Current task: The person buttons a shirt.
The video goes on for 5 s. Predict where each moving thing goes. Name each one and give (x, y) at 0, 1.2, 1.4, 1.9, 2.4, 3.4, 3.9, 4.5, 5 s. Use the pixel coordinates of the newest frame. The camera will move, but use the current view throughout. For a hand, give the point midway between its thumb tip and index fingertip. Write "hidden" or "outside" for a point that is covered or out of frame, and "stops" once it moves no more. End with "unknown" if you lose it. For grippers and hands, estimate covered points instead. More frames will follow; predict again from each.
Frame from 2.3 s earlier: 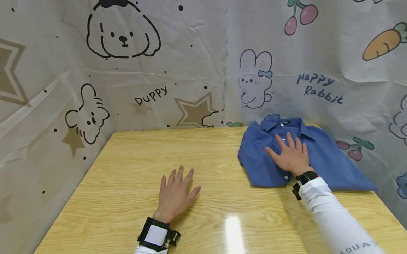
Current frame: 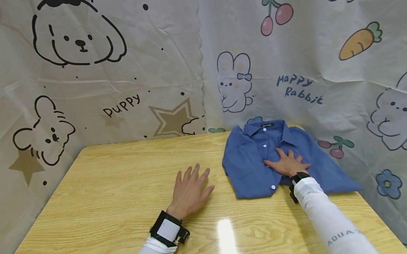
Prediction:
blue button-up shirt: (280, 159) (237, 170) (227, 175) (202, 186) (196, 189) (193, 191) stops
right hand: (264, 153) (229, 152) (218, 156) (193, 168) (184, 177) (184, 165) (175, 161) (167, 144) (154, 145)

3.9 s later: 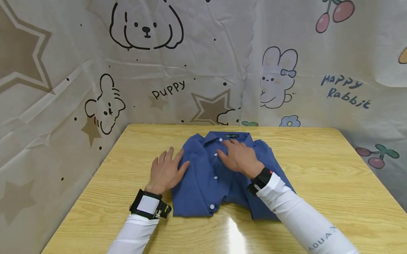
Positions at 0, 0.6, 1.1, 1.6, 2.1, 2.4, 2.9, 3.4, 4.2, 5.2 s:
blue button-up shirt: (226, 176) (226, 176) (226, 176) (226, 176) (226, 176) (222, 180) (220, 177) (226, 175) (230, 175) (229, 164)
left hand: (182, 155) (180, 146) (179, 145) (176, 150) (180, 156) (181, 157) (184, 154) (184, 137) (189, 149) (123, 151)
right hand: (215, 146) (210, 130) (196, 129) (189, 132) (189, 140) (191, 142) (191, 136) (197, 129) (211, 124) (217, 110)

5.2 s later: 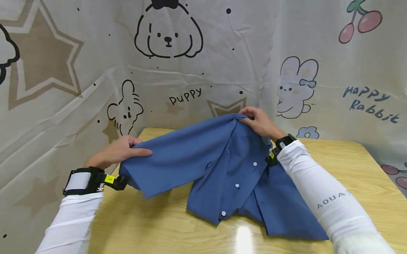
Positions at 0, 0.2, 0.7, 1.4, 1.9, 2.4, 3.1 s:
blue button-up shirt: (245, 173) (240, 170) (226, 167) (215, 171) (221, 173) (224, 175) (225, 176)
left hand: (142, 154) (127, 160) (96, 195) (96, 200) (101, 218) (96, 219) (104, 202)
right hand: (233, 118) (230, 115) (217, 114) (206, 119) (204, 125) (197, 135) (193, 142)

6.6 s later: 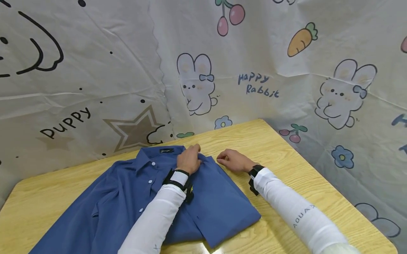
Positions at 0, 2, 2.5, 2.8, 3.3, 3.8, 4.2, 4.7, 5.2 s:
blue button-up shirt: (162, 198) (164, 203) (164, 203) (165, 202) (164, 200) (171, 197) (172, 198) (176, 197) (177, 192)
left hand: (196, 155) (154, 147) (148, 149) (144, 151) (137, 155) (147, 150) (156, 145) (177, 135) (191, 136)

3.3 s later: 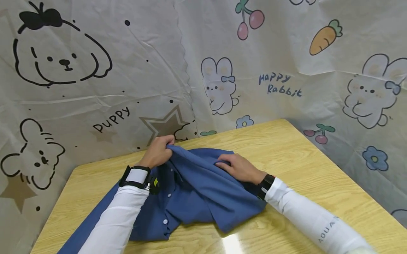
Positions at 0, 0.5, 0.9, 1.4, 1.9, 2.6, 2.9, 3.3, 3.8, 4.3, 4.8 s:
blue button-up shirt: (188, 189) (194, 186) (195, 188) (198, 187) (198, 184) (200, 185) (199, 186) (201, 185) (201, 184) (196, 187) (196, 186)
left hand: (166, 147) (174, 143) (182, 140) (200, 131) (213, 134) (237, 152) (237, 154) (236, 153) (235, 152) (222, 147) (157, 168)
right hand: (212, 163) (247, 123) (286, 114) (327, 128) (316, 171) (333, 181) (335, 187) (328, 195) (321, 193) (296, 178) (259, 182)

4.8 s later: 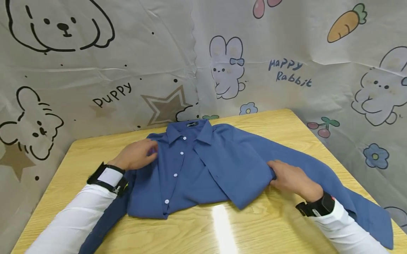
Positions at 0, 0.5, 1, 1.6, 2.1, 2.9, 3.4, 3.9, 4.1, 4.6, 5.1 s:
blue button-up shirt: (196, 173) (194, 172) (194, 170) (195, 164) (195, 161) (195, 163) (195, 169) (194, 185) (193, 187) stops
left hand: (157, 153) (128, 212) (139, 196) (133, 166) (131, 143) (145, 149) (130, 140) (137, 187) (147, 198) (142, 201) (158, 173)
right hand: (261, 173) (250, 179) (254, 176) (250, 159) (251, 149) (240, 144) (241, 129) (236, 163) (233, 182) (236, 188) (228, 159)

